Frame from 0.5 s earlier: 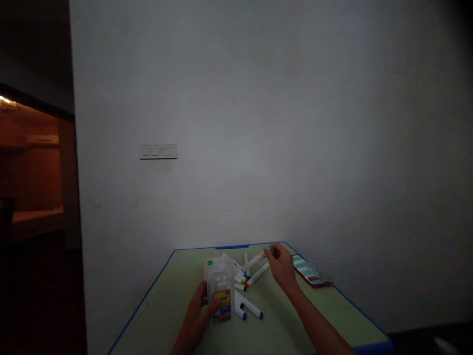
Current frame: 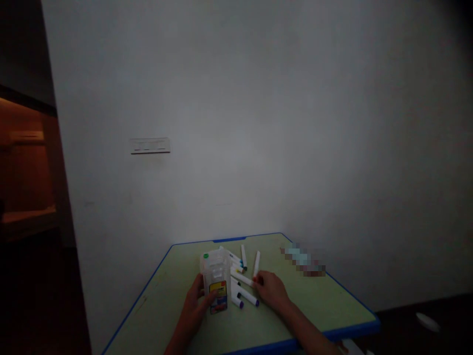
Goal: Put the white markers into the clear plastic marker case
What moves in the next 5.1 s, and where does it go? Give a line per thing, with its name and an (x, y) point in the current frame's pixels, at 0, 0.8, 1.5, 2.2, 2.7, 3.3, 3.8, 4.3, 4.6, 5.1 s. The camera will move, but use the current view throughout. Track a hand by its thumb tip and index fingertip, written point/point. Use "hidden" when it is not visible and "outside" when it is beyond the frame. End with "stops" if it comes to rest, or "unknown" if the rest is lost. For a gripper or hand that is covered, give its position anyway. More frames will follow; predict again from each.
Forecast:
white marker with green cap: (245, 279) (240, 275) (238, 274) (252, 280) (251, 279) (252, 280) (250, 276) (254, 277) (253, 279) (250, 283)
white marker with purple cap: (248, 296) hidden hidden (253, 290) (253, 287) (252, 289) (254, 287) (256, 287) (253, 287) (266, 254)
right hand: (257, 283)/(258, 284) (245, 289)/(242, 290) (246, 285)/(242, 285) (262, 297)/(260, 296) (261, 295)/(259, 293) (260, 295)/(259, 295) (260, 296)/(259, 291) (259, 295)/(259, 294) (260, 292)/(258, 292) (281, 243)/(280, 242)

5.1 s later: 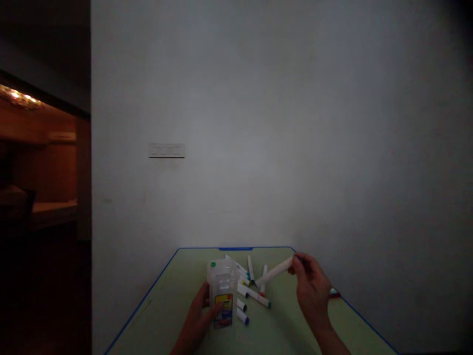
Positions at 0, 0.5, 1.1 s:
white marker with purple cap: (276, 270) (219, 271) hidden
right hand: (293, 260)/(291, 258) (219, 261)/(215, 262) (212, 273)/(207, 272)

